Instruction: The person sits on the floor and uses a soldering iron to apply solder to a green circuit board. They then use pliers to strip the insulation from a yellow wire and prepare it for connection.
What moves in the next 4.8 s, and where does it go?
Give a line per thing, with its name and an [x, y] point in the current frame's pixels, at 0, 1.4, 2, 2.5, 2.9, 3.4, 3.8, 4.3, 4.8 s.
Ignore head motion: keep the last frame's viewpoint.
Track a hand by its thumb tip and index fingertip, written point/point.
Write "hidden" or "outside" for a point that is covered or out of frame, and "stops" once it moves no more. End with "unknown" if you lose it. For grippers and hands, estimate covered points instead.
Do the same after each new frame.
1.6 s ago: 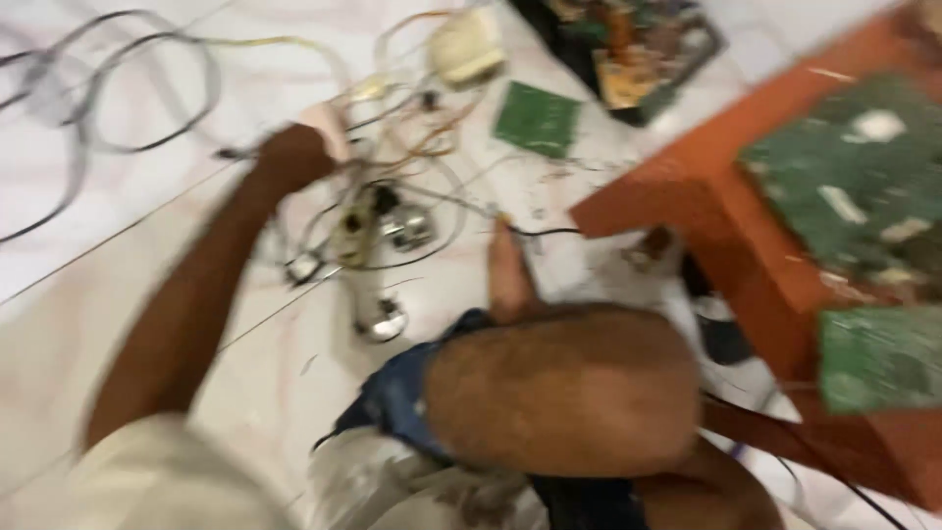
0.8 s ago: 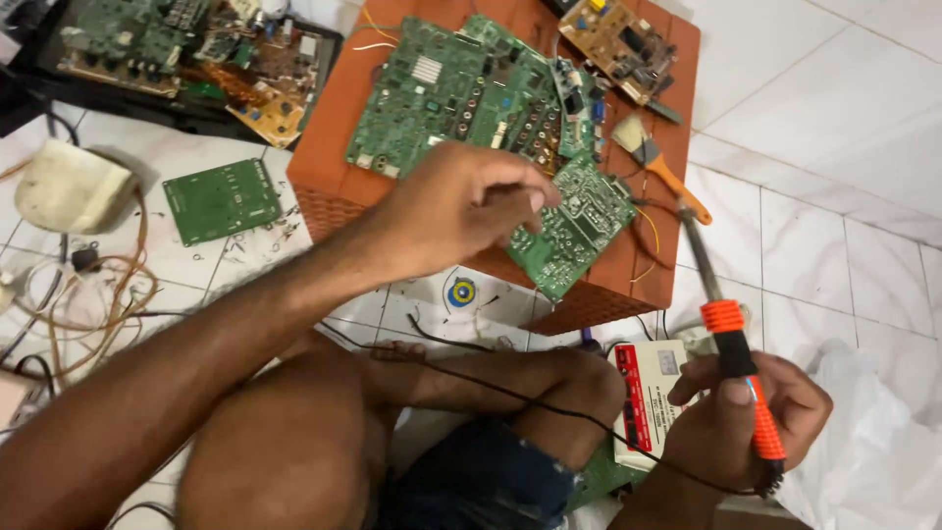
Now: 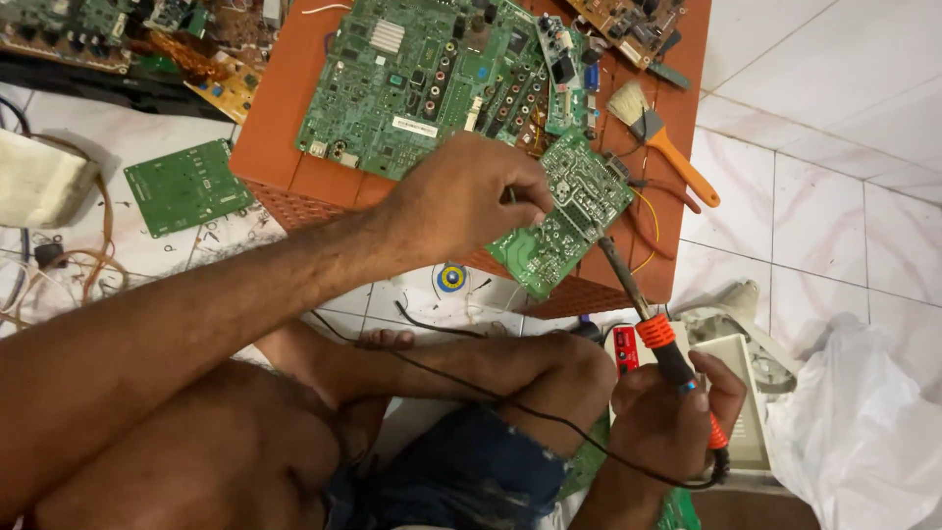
orange and black soldering iron: [659, 339] [646, 344] [645, 342] [649, 333] [647, 323] [631, 321] [626, 321] [623, 326] [626, 336]
silver solder wire: hidden [520, 281] [512, 276] [506, 269] [512, 257] [512, 255] [510, 255] [513, 254] [517, 263]
left hand: [551, 218]/[547, 214] [542, 221]/[527, 231] [540, 226]/[540, 230] [542, 217]/[535, 227] [553, 220]/[534, 229] [551, 217]/[540, 217] [550, 214]/[533, 217] [536, 221]/[525, 233] [537, 226]/[540, 227]
right hand: [697, 393]/[699, 360] [670, 403]/[676, 372] [667, 402]/[672, 374] [669, 387]/[676, 364] [675, 369]/[673, 347] [665, 360]/[659, 339] [663, 359]/[654, 337] [653, 369]/[652, 342] [656, 422]/[646, 394]

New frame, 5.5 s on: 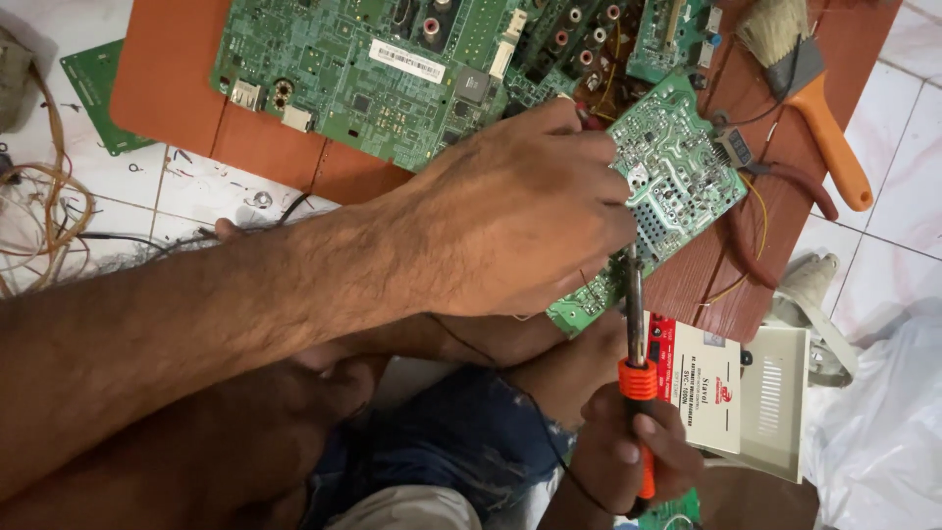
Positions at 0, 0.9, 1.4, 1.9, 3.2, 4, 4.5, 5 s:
orange and black soldering iron: [637, 381] [648, 417] [649, 450] hidden hidden [139, 132] stops
silver solder wire: [567, 293] [532, 273] [480, 242] hidden outside [249, 154] [426, 178] [399, 199]
left hand: [608, 237]/[575, 249] [603, 242]/[566, 245] [661, 221]/[619, 281] unknown
right hand: [645, 421]/[598, 403] [624, 468]/[649, 432] [591, 485]/[639, 477] [270, 396]/[244, 380] [151, 177]/[163, 148] unknown

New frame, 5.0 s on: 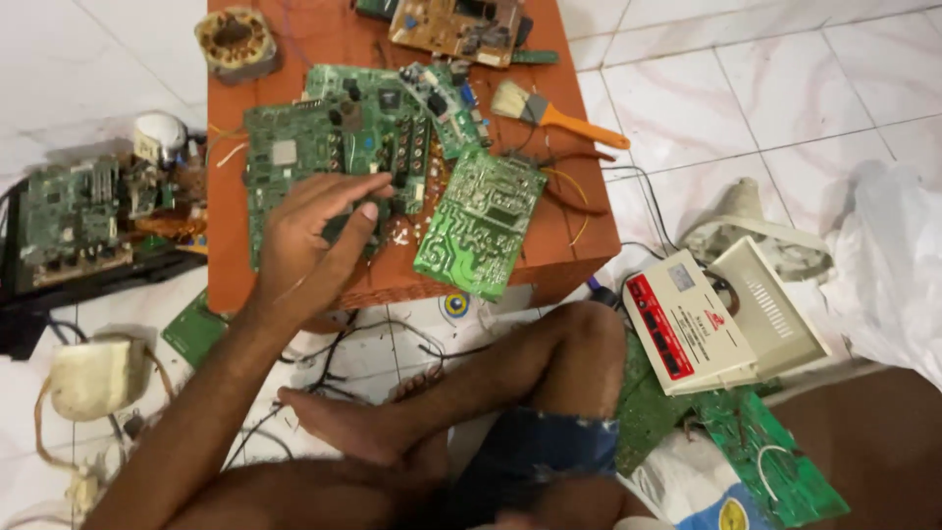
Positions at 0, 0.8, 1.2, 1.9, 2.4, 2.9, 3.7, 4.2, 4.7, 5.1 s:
silver solder wire: [333, 247] [320, 263] [336, 265] [341, 272] [357, 261] [363, 265] [375, 270] [332, 271] [282, 272] [296, 256]
red-handled cutting pliers: [559, 166] [559, 166] [559, 166] [565, 184] [619, 192] [615, 197] [779, 200] [557, 225] [658, 260] [565, 319]
yellow wire: [583, 199] [583, 199] [583, 199] [580, 209] [590, 199] [590, 209] [633, 275] [470, 259] [348, 191] [344, 184]
left hand: [369, 199]/[386, 176] [364, 215]/[383, 189] [378, 222]/[402, 197] [388, 228]/[411, 200] [395, 233]/[416, 207] [381, 242]/[410, 209] [425, 256]/[442, 227] [500, 303]/[531, 264] [379, 206]/[408, 207] [373, 187]/[408, 178]
right hand: [516, 500]/outside [575, 250]/[577, 237] [624, 243]/[625, 243] [593, 218]/[605, 207] [670, 206]/[668, 222] [662, 225]/[661, 241] [798, 309]/[796, 283] [605, 313]/[599, 306] [720, 361]/[697, 315] [583, 432]/[569, 374]

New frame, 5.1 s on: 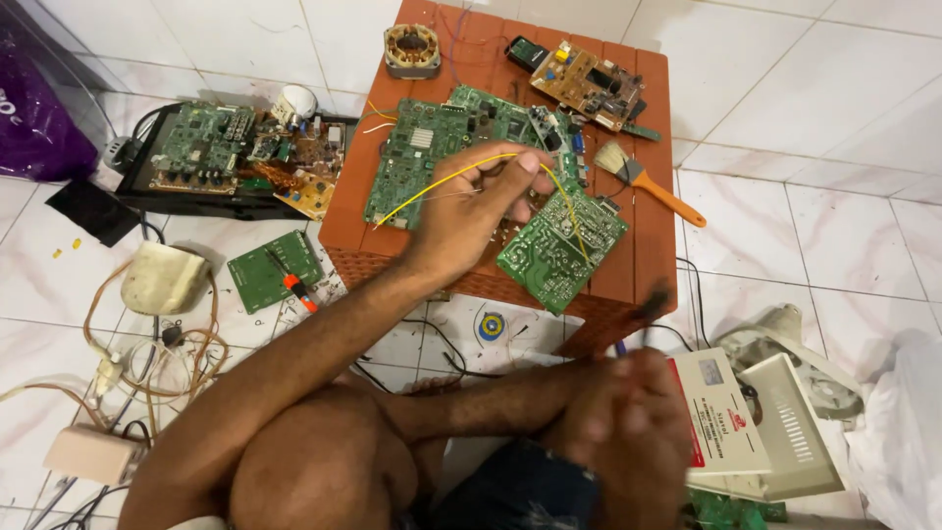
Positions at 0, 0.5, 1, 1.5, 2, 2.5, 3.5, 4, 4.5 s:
silver solder wire: [449, 196] [480, 208] hidden hidden hidden hidden [523, 271] stops
red-handled cutting pliers: [636, 321] [534, 286] [529, 323] [689, 327] [698, 311] [689, 314] [602, 297] [601, 293] [606, 284]
yellow wire: [503, 156] [549, 188] [551, 186] [550, 189] [564, 187] [549, 231] [541, 239] [534, 245] [530, 245]
left hand: [534, 159]/[553, 166] [585, 196]/[603, 220] [582, 193]/[594, 217] [584, 198]/[593, 217] [595, 193]/[602, 214] [623, 237]/[599, 258] [617, 228]/[617, 231] [618, 236]/[604, 239] [618, 240]/[605, 247]
right hand: [633, 413]/[625, 371] [540, 342]/[535, 325] [498, 351]/[515, 296] [629, 296]/[623, 305] [641, 290]/[625, 306] [620, 291]/[617, 299] [581, 309]/[560, 292] [587, 305]/[560, 303] [597, 295]/[565, 307]

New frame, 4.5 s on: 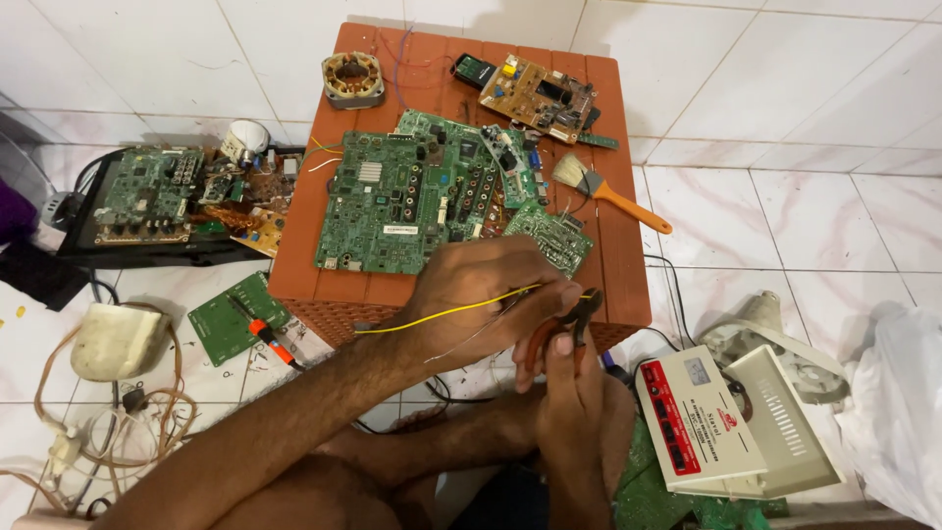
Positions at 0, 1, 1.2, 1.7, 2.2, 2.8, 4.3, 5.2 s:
silver solder wire: [474, 333] [422, 250] [420, 247] [418, 248] [420, 250] [420, 255] hidden hidden
red-handled cutting pliers: [571, 322] [563, 322] [563, 326] [566, 326] [570, 328] [574, 331] [606, 342] [592, 349]
yellow wire: [478, 303] [455, 236] [460, 235] [462, 242] [464, 243] [463, 246] [560, 316] [562, 307]
left hand: [570, 292]/[560, 294] [488, 200]/[498, 285] [493, 200]/[493, 286] [508, 211]/[492, 290] [510, 213]/[494, 293] [511, 218]/[496, 297] [600, 320]/[580, 323] [590, 317]/[573, 335]
right hand: [562, 335]/[532, 349] [571, 349]/[538, 331] [570, 355]/[531, 346] [573, 357]/[540, 344] [578, 356]/[541, 347] [585, 359]/[546, 355] [588, 356]/[586, 330] [631, 356]/[615, 340]

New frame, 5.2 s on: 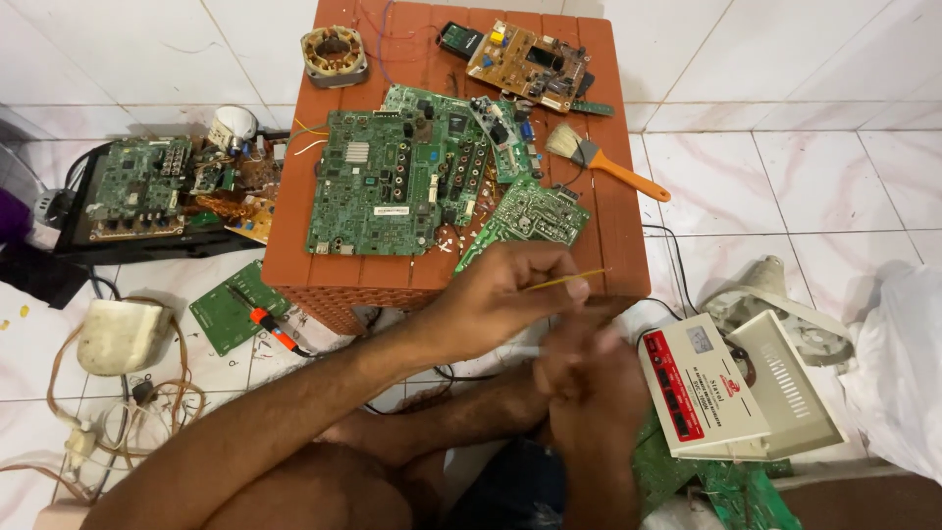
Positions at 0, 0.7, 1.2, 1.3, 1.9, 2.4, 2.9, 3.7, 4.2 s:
red-handled cutting pliers: [589, 324] [625, 311] [635, 310] [629, 305] [596, 303] [579, 307] [576, 306] stops
yellow wire: [552, 283] [501, 251] [522, 278] [533, 285] [493, 250] [503, 264] [506, 277] stops
left hand: [580, 291]/[565, 310] [539, 265]/[536, 288] [567, 301]/[555, 319] [571, 310]/[563, 324] [544, 267]/[535, 284] [551, 282]/[534, 302] [542, 290]/[524, 311] [542, 294]/[534, 300] [539, 294]/[532, 307]
right hand: [628, 329]/[612, 313] [608, 333]/[588, 301] [590, 317]/[593, 310] [588, 313]/[587, 306] [573, 314]/[575, 275] [560, 317]/[556, 295] [561, 319]/[551, 305] [561, 321]/[549, 328] [556, 324]/[544, 310]

